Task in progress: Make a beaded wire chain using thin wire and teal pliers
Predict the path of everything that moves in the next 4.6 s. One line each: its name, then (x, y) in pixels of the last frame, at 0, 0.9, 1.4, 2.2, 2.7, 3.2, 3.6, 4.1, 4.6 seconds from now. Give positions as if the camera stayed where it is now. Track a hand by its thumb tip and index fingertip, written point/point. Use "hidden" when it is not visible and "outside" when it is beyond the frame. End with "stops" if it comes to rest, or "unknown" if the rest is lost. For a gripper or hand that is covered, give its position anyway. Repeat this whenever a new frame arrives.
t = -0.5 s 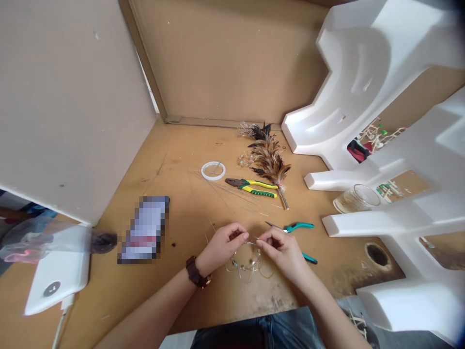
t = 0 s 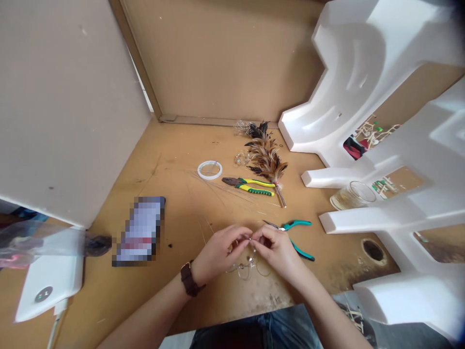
left hand: (245, 242)/(252, 236) (238, 227)/(239, 230) (244, 237)/(246, 240) (247, 239)/(249, 245) (245, 241)/(248, 246) (244, 232)/(242, 239) (240, 227)/(238, 236) (241, 227)/(244, 235) (240, 227)/(245, 237)
right hand: (252, 240)/(253, 245) (255, 244)/(254, 250) (260, 243)/(256, 241) (263, 247)/(253, 244) (263, 246)/(255, 248) (256, 245)/(252, 245) (253, 245)/(251, 246) (262, 248)/(259, 244) (289, 242)/(286, 224)

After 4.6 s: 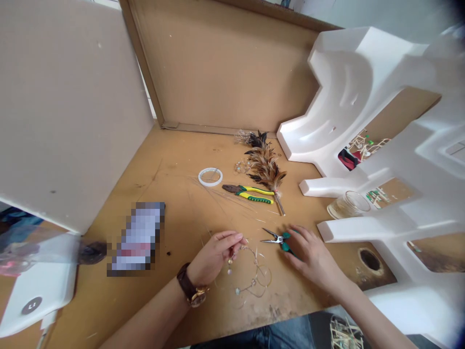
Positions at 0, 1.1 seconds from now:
right hand: (289, 250)/(286, 232) (253, 259)/(252, 252)

